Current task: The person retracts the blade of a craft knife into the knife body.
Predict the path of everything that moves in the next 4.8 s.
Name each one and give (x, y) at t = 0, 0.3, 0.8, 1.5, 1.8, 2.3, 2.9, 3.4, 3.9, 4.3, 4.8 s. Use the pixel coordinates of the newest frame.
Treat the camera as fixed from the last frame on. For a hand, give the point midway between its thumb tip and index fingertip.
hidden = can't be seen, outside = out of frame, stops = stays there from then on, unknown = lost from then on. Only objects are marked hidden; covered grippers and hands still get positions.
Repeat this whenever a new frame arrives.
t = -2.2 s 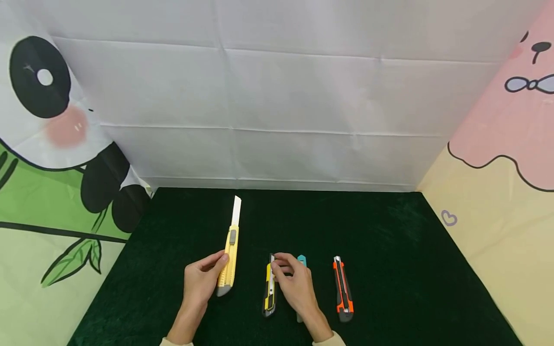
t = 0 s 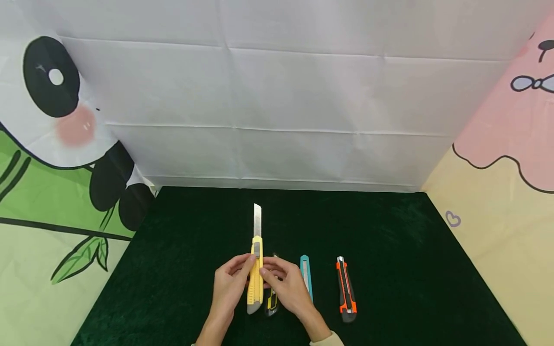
pale yellow craft knife: (255, 275) (256, 276) (258, 274) (264, 274) (265, 274) (267, 273) (266, 269) stops
left hand: (246, 252) (247, 246) (251, 241) (257, 242) (258, 242) (259, 244) (257, 241) (258, 244) stops
right hand: (253, 263) (254, 262) (255, 262) (261, 261) stops

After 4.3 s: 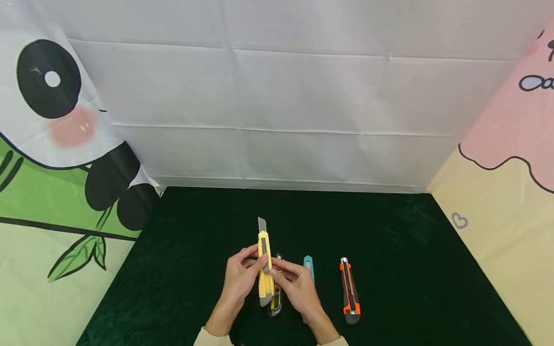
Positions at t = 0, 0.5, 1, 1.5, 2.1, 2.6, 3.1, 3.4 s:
left hand: (257, 248) (257, 248) (258, 250) (262, 255) stops

